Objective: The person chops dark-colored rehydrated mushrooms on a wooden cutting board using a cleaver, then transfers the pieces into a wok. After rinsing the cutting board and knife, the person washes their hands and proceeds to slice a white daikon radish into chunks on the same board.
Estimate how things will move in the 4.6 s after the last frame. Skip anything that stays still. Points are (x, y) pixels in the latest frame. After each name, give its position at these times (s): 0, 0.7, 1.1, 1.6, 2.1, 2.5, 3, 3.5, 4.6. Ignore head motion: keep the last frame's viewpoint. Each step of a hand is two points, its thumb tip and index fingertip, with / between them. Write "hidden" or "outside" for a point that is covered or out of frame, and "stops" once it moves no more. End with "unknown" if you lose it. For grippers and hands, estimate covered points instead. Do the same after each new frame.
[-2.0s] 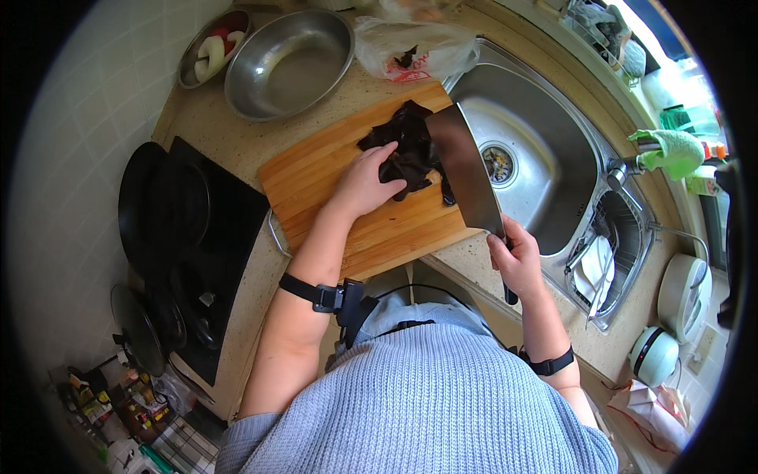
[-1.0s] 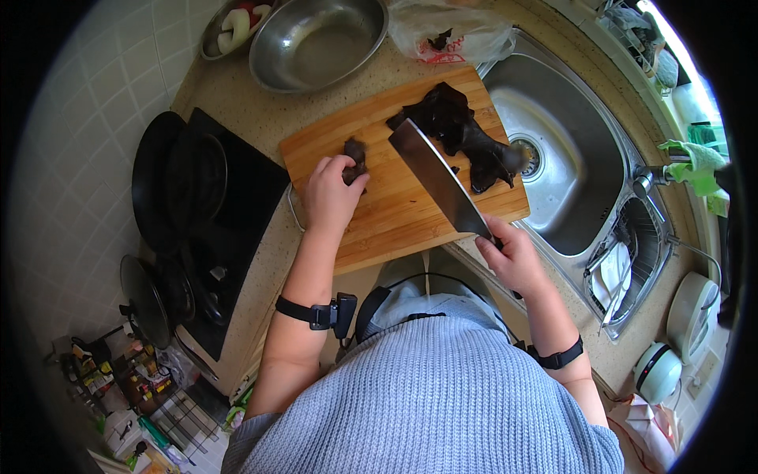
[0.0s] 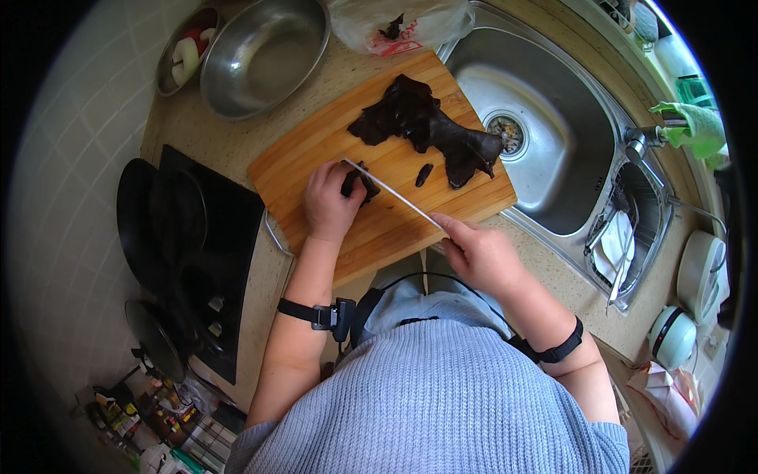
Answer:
steel cleaver with black handle: (400, 198) (376, 180) (445, 147) (473, 159) (433, 179) (422, 195) (386, 198) (380, 193) (347, 179)
dark wood ear mushroom piece: (359, 184) (345, 182) (320, 165) (320, 165) (320, 171) (317, 178) (313, 191) (309, 189) (307, 184)
left hand: (354, 179)/(350, 168) (325, 182)/(319, 175) (364, 173)/(368, 163) (318, 130)/(323, 96) (331, 171)/(313, 159) (318, 164)/(318, 158) (300, 176)/(296, 170) (333, 187)/(318, 174) (323, 195)/(313, 185)
right hand: (448, 247)/(437, 216) (414, 219)/(404, 194) (483, 212)/(476, 182) (502, 229)/(498, 202) (479, 239)/(469, 212) (468, 251)/(459, 223) (441, 246)/(427, 217) (427, 236)/(417, 210) (402, 210)/(388, 189)

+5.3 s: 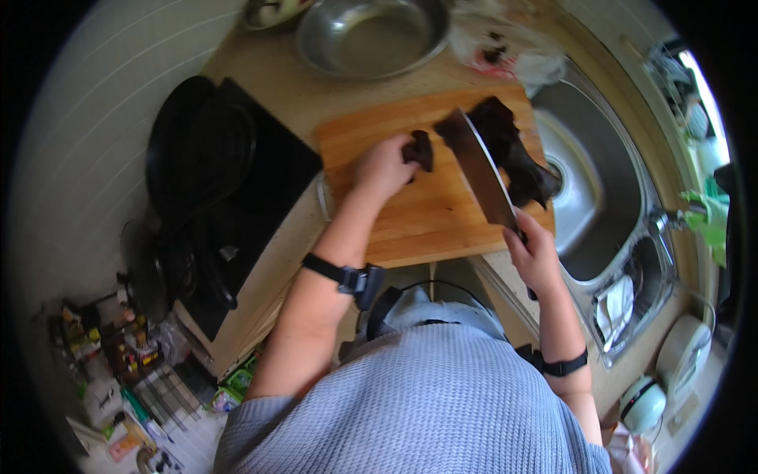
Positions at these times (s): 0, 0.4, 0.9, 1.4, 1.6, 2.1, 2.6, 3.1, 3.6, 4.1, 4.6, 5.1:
steel cleaver with black handle: (482, 173) (486, 174) (560, 182) (551, 190) (542, 177) (559, 196) (539, 186) (556, 172) (564, 200) (553, 186) (487, 186) (465, 185)
dark wood ear mushroom piece: (418, 152) (197, 123) hidden hidden hidden hidden hidden hidden hidden hidden hidden hidden
thin dark mushroom strip: (488, 188) (488, 188) (488, 188) (432, 146) (197, 140) hidden hidden hidden hidden hidden hidden hidden
flat dark wood ear mushroom piece: (445, 128) (445, 128) (445, 128) (445, 128) (445, 128) (462, 120) (364, 131) hidden hidden hidden hidden hidden
large dark wood ear mushroom piece: (531, 180) (531, 180) (531, 180) (531, 180) (531, 180) (531, 180) (531, 180) (531, 180) (543, 181) (439, 165) (389, 136) (401, 160)
left hand: (420, 164)/(411, 146) (208, 121)/(187, 123) (476, 189)/(471, 170) (423, 152)/(423, 142) (208, 142)/(190, 125) (456, 138)/(457, 125) (356, 131)/(355, 120) (303, 128)/(290, 100) (501, 162)/(498, 152) (394, 131)/(400, 133) (377, 172)/(363, 151) (384, 159)/(381, 149)
right hand: (505, 233)/(505, 212) (510, 237)/(508, 214) (561, 244)/(563, 220) (554, 252)/(556, 229) (550, 240)/(551, 215) (559, 258)/(562, 234) (548, 251)/(552, 227) (558, 233)/(560, 211) (558, 258)/(565, 236) (551, 247)/(557, 224) (509, 249)/(509, 224) (499, 243)/(498, 216)

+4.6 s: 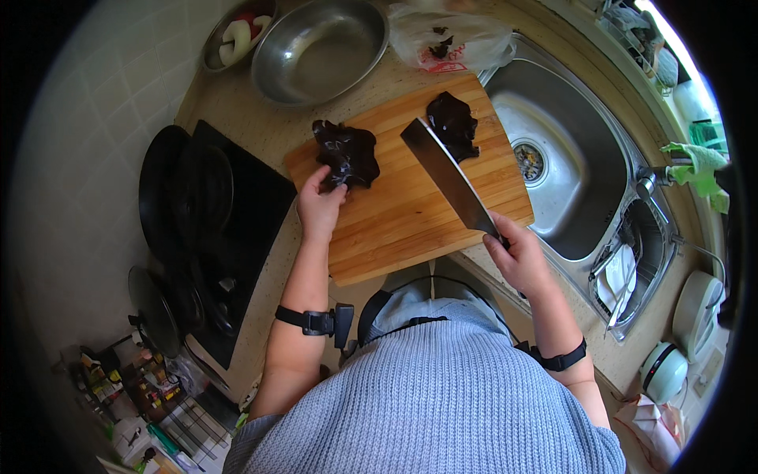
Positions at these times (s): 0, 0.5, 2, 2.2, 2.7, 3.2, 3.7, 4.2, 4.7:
steel cleaver with black handle: (452, 182) (430, 186) (417, 149) (489, 139) (509, 170) (453, 168) (410, 180) (371, 192) (349, 174)
large dark wood ear mushroom piece: (347, 154) (360, 175) (365, 167) (365, 167) (365, 167) (364, 147) (347, 173) (343, 178) (342, 179)
small dark mushroom stem bit: hidden hidden hidden (394, 133) (461, 32) stops
left hand: (349, 188)/(334, 170) (353, 175)/(348, 165) (362, 165)/(369, 146) (390, 140)/(392, 131) (388, 101)/(394, 64) (349, 151)/(333, 142) (345, 200)/(334, 196) (362, 206)/(356, 189) (344, 191)/(318, 172)
right hand: (485, 241)/(482, 216) (473, 237)/(468, 211) (470, 198)/(456, 169) (522, 203)/(516, 175) (530, 233)/(528, 209) (486, 228)/(483, 205) (449, 234)/(444, 208) (413, 237)/(403, 210) (398, 214)/(392, 201)

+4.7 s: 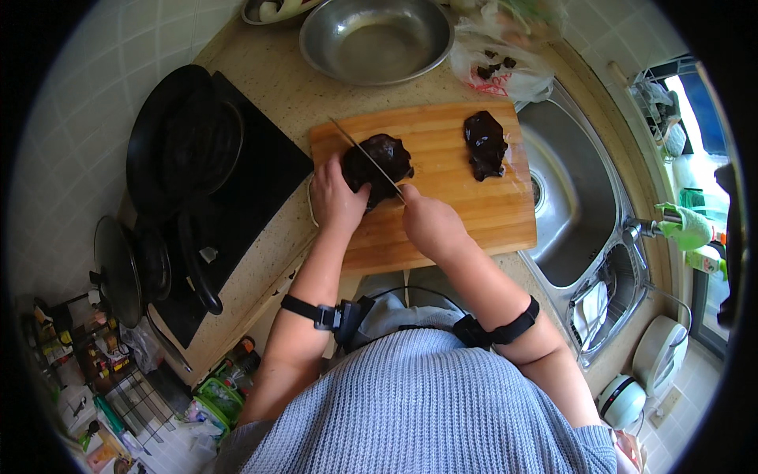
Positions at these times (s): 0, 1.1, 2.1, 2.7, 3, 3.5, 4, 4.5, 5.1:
steel cleaver with black handle: (373, 164) (499, 180) (478, 155) (361, 178) (386, 175) (412, 177) (498, 160) (552, 206) (536, 194)
large dark wood ear mushroom piece: (378, 166) (332, 147) hidden hidden hidden hidden hidden hidden hidden
glossy dark wood ear mushroom piece: (484, 145) (484, 145) (484, 145) (484, 145) (484, 145) (484, 145) (475, 147) (468, 149) (458, 137)
left hand: (358, 180)/(337, 155) (328, 135)/(324, 126) (210, 253)/(208, 247) (212, 260)/(204, 258) (210, 256)/(204, 256) (207, 257)/(204, 253) (390, 164)/(390, 139) (458, 133)/(461, 122) (445, 130)/(441, 124)
right hand: (415, 214)/(409, 201) (511, 235)/(508, 231) (501, 210)/(497, 203) (400, 221)/(394, 209) (414, 219)/(413, 209) (439, 226)/(440, 217) (508, 221)/(504, 212) (542, 257)/(543, 245) (532, 245)/(531, 234)

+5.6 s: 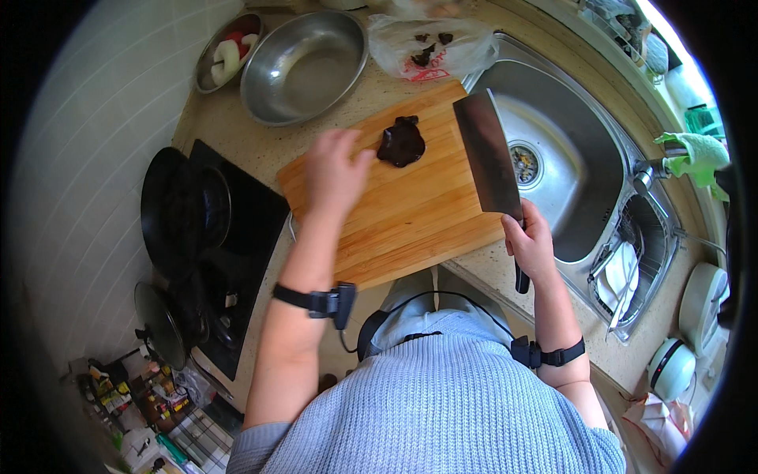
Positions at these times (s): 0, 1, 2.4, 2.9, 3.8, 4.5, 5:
steel cleaver with black handle: (490, 159) (428, 161) (443, 158) (394, 170) (447, 202) stops
large empty steel bowl: (304, 68) (304, 68) (304, 68) (304, 68) (422, 109) (575, 166) (569, 156)
glossy dark wood ear mushroom piece: (402, 141) (420, 164) (191, 185) hidden hidden hidden hidden
left hand: (367, 155)/(352, 134) (419, 188)/(420, 170) (189, 198)/(180, 195) (303, 225)/(292, 206) (335, 179)/(379, 165) (541, 198)/(537, 191) (542, 193)/(538, 186)
right hand: (501, 218)/(501, 202) (473, 214)/(468, 198) (495, 210)/(484, 178) (457, 208)/(436, 185) (514, 147)/(509, 160) (622, 209)/(636, 190) (620, 206)/(636, 188)

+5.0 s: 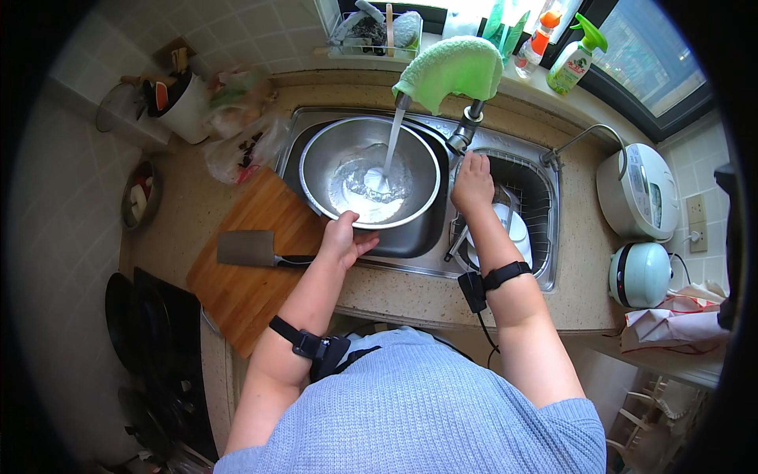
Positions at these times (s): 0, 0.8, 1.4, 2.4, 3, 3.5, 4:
large empty steel bowl: (370, 172) (373, 177) (368, 180) (370, 172) (172, 253) (106, 359) (104, 351)
chrome faucet handle: (458, 143) (458, 144) (459, 143) (460, 141) (471, 146) (348, 212) hidden
left hand: (355, 214)/(360, 211) (362, 217)/(362, 213) (359, 218)/(355, 213) (361, 210)/(358, 205) (180, 310)/(182, 297) (124, 382)/(120, 394) (122, 380)/(110, 389)
right hand: (463, 179)/(471, 153) (460, 184)/(471, 151) (457, 187)/(470, 150) (458, 186)/(469, 151) (479, 154)/(493, 130) (239, 285)/(217, 266) (150, 314)/(140, 306)

